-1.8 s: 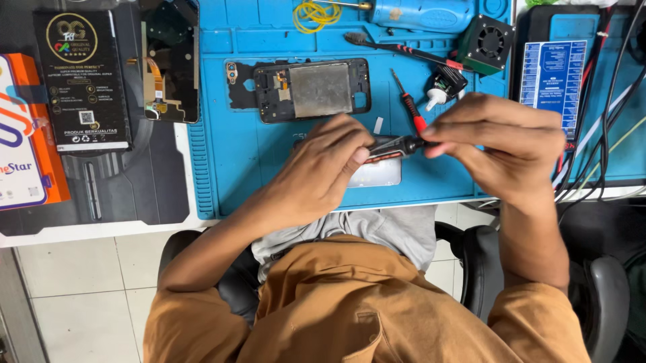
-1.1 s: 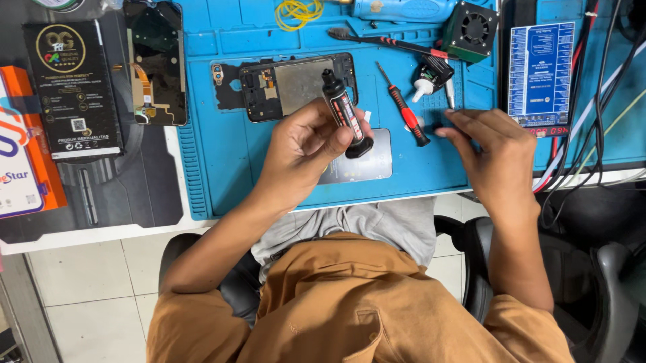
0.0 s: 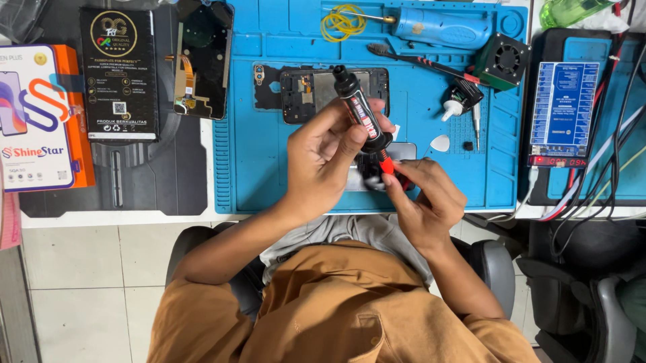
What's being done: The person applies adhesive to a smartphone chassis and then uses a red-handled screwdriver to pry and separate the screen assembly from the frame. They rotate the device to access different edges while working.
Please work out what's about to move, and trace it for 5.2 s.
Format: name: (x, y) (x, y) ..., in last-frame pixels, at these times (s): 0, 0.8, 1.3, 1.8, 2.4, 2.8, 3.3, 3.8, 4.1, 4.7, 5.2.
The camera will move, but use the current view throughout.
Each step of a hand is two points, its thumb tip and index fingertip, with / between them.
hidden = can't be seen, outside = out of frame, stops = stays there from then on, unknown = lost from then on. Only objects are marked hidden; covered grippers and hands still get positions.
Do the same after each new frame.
black adhesive syringe: (360, 108) (382, 135) (384, 139) (368, 110) (299, 128) (293, 138) (295, 137) (295, 138) (295, 137) (261, 130) (261, 124)
red and black screwdriver: (387, 165) (391, 177) (392, 180) (423, 124) (422, 98) stops
thin red-handled needle tool: hidden hidden hidden hidden (395, 136) (346, 122) (330, 119) (322, 117) (329, 109) (438, 91) (453, 117)
left hand: (363, 132)/(376, 107) (385, 153)/(394, 135) (387, 153)/(392, 135) (366, 124)/(367, 93) (309, 138)/(295, 116) (300, 146)/(286, 130) (299, 146)/(285, 129) (300, 147)/(285, 129) (300, 146)/(285, 128) (272, 136)/(257, 124) (292, 160)/(226, 145)
right hand: (385, 172)/(399, 161) (385, 180)/(401, 171) (389, 183)/(404, 171) (428, 148)/(439, 135) (384, 148)/(395, 138) (342, 116)/(335, 107) (316, 111)/(325, 109) (309, 109)/(315, 107) (316, 101)/(324, 100) (447, 88)/(438, 92) (468, 117)/(460, 118)

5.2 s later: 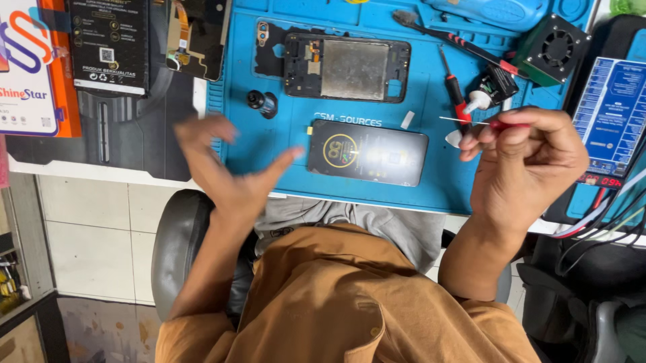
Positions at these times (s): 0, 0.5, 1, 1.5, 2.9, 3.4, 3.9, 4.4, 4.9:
black smartphone chassis: (346, 68) (346, 68) (346, 68) (346, 68) (628, 82) outside outside outside outside
thin red-handled needle tool: (495, 124) (490, 128) (503, 124) (509, 124) (599, 212) (570, 194) (550, 181) (554, 173) (558, 165)
left hand: (300, 143)/(226, 118) (337, 184)/(336, 101) (341, 187)/(341, 104) (323, 143)/(333, 66) (432, 132)/(528, 35) (463, 115)/(537, 21) (459, 103)/(535, 31) (480, 113)/(543, 29) (480, 103)/(557, 18)
right hand: (514, 129)/(503, 125) (503, 133)/(499, 129) (510, 128)/(506, 122) (513, 130)/(511, 124) (562, 202)/(606, 185) (555, 161)/(610, 185) (527, 166)/(585, 188) (522, 144)/(576, 172) (531, 143)/(583, 162)

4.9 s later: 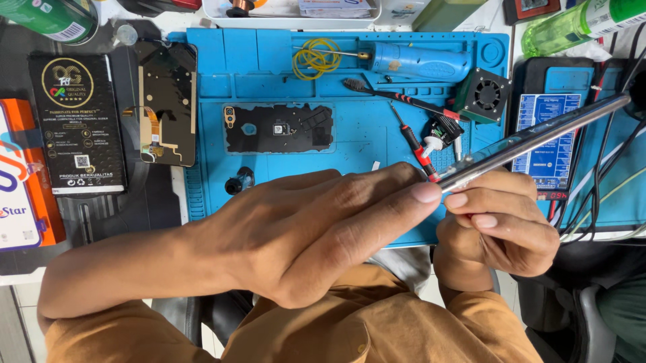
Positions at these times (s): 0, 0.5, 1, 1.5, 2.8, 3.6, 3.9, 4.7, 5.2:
thin red-handled needle tool: (474, 223) (475, 227) (468, 223) (464, 219) (464, 219) (468, 219) (467, 220) (501, 234) (454, 227)
left hand: (388, 216)/(414, 179) (394, 227)/(415, 186) (390, 218)/(413, 184) (387, 214)/(408, 180) (386, 216)/(407, 181) (389, 211)/(410, 180) (389, 214)/(410, 180) (388, 224)/(412, 193) (375, 207)/(403, 177)
right hand: (450, 209)/(494, 216) (450, 213)/(492, 220) (448, 216)/(490, 220) (447, 213)/(485, 216) (445, 212)/(484, 216) (451, 214)/(492, 217) (450, 217)/(491, 218) (498, 236)/(530, 233) (439, 220)/(469, 223)

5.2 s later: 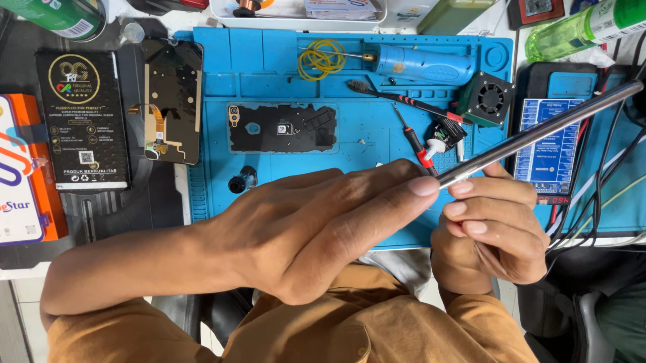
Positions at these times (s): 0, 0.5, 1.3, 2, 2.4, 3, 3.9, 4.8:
black smartphone chassis: (513, 146) (512, 143) (510, 142) (510, 143) (512, 143) (512, 144) (475, 161) (514, 153)
thin red-handled needle tool: (459, 226) (457, 224) (457, 222) (458, 219) (458, 219) (460, 221) (542, 257) (486, 228)
left hand: (381, 204)/(412, 173) (378, 203)/(412, 173) (380, 204)/(410, 174) (380, 202)/(406, 170) (371, 200)/(406, 172) (377, 201)/(406, 171) (381, 230)/(378, 127) (379, 201)/(406, 171)
right hand: (444, 218)/(474, 222) (436, 215)/(468, 219) (436, 214)/(468, 218) (439, 213)/(471, 216) (439, 216)/(471, 218) (441, 215)/(477, 217) (525, 255)/(552, 251) (479, 210)/(523, 227)

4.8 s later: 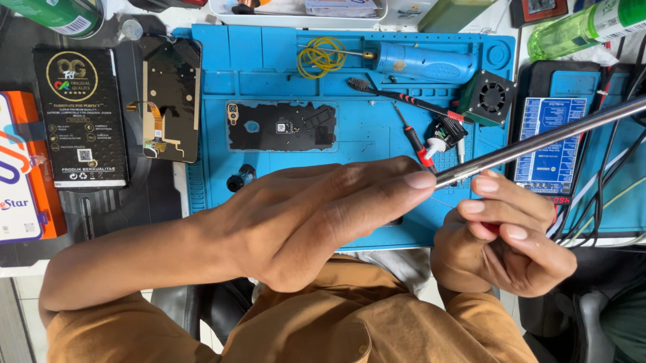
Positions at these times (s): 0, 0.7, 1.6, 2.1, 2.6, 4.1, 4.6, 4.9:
black smartphone chassis: (520, 149) (518, 147) (519, 147) (517, 149) (474, 160) (503, 150) stops
thin red-handled needle tool: (489, 227) (486, 225) (487, 225) (501, 226) (506, 242) (484, 231) stops
left hand: (381, 198)/(409, 167) (385, 205)/(408, 172) (387, 205)/(409, 171) (381, 195)/(407, 166) (383, 224)/(390, 131) (386, 204)/(402, 159) stops
right hand: (482, 208)/(527, 226) (478, 208)/(520, 222) (481, 207)/(525, 224) (497, 218)/(535, 224) (495, 233)/(536, 243) (474, 222)/(522, 230) (473, 222)/(516, 227) (476, 222)/(517, 226)

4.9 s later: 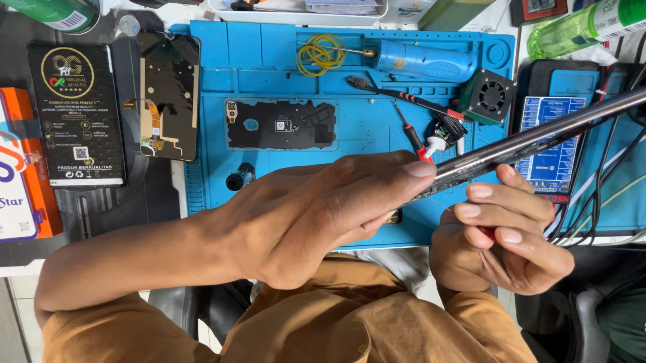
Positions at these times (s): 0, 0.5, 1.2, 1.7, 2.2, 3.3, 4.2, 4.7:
black smartphone chassis: (508, 151) (507, 154) (494, 154) (493, 153) (492, 154) (472, 147) (475, 151) (480, 152)
left hand: (393, 202)/(410, 158) (387, 190)/(413, 154) (383, 205)/(405, 156) (382, 203)/(407, 156) (384, 205)/(410, 154) (393, 214)/(392, 130) (393, 221)/(393, 148) (385, 219)/(394, 151)

